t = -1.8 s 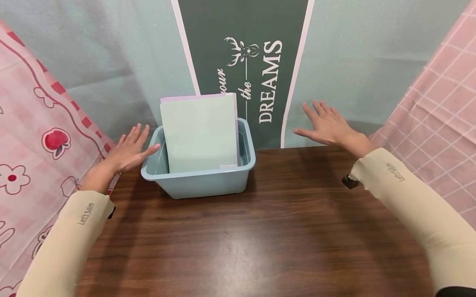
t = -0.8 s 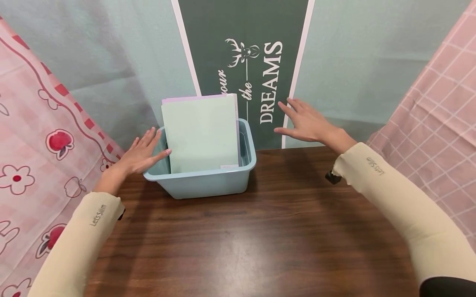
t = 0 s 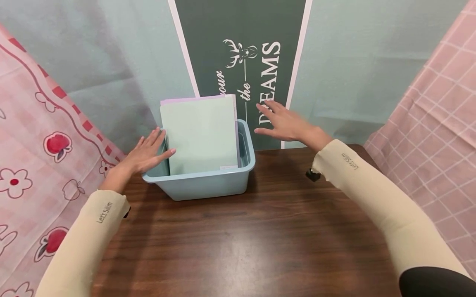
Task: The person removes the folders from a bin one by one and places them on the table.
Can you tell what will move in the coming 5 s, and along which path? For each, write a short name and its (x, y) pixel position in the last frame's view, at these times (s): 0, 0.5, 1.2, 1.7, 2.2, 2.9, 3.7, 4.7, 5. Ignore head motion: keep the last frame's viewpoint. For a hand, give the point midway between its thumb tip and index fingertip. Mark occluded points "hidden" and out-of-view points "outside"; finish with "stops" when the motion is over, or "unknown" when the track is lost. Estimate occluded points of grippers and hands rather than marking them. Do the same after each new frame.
right hand: (262, 117) (250, 119) (238, 121) (231, 120) (228, 118) (220, 117) (220, 123) (227, 119) (232, 115)

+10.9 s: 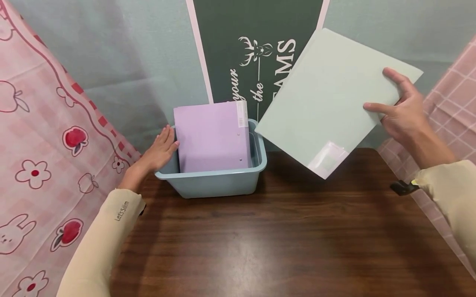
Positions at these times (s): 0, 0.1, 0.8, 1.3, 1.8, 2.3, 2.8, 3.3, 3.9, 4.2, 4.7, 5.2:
pale green folder: (335, 101) (338, 103) (350, 116) (354, 132) (358, 144) (361, 154) (365, 159) (372, 167) (374, 171) (376, 171) (375, 173) (375, 176)
right hand: (383, 87) (385, 87) (399, 94) (399, 104) (396, 112) (392, 121) (390, 125) (391, 136) (389, 142) (389, 143) (386, 146) (385, 151)

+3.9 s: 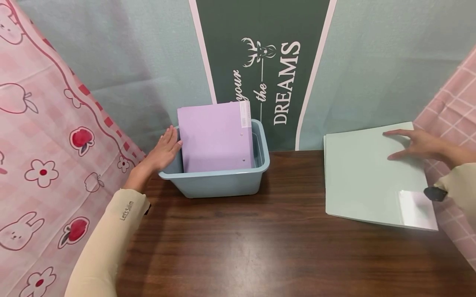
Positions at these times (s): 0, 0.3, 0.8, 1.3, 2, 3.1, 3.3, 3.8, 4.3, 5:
pale green folder: (376, 176) (381, 175) (384, 170) (379, 175) (369, 176) (366, 187) stops
right hand: (395, 146) (395, 146) (392, 149) (390, 154) (385, 159) (386, 159) (384, 156) (374, 144) (360, 136) (339, 137)

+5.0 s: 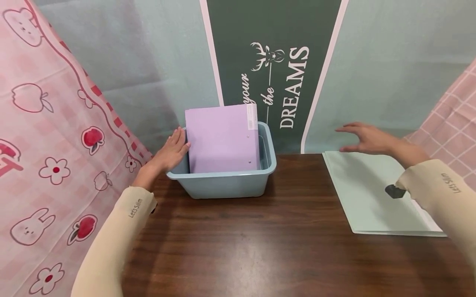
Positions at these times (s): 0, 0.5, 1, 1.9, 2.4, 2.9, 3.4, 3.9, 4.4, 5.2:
right hand: (346, 141) (330, 140) (320, 138) (302, 133) (295, 130) (281, 125) (272, 120) (265, 116) (258, 113) (248, 120)

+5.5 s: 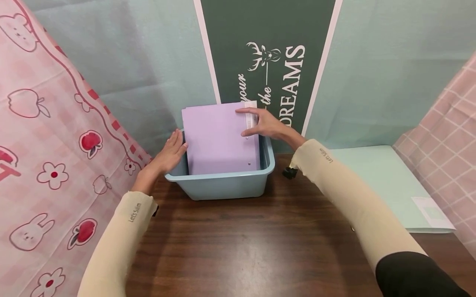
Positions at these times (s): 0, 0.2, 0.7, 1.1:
lilac folder: (221, 139) (221, 139) (224, 138) (230, 129)
right hand: (243, 123) (242, 124) (248, 122) (256, 111)

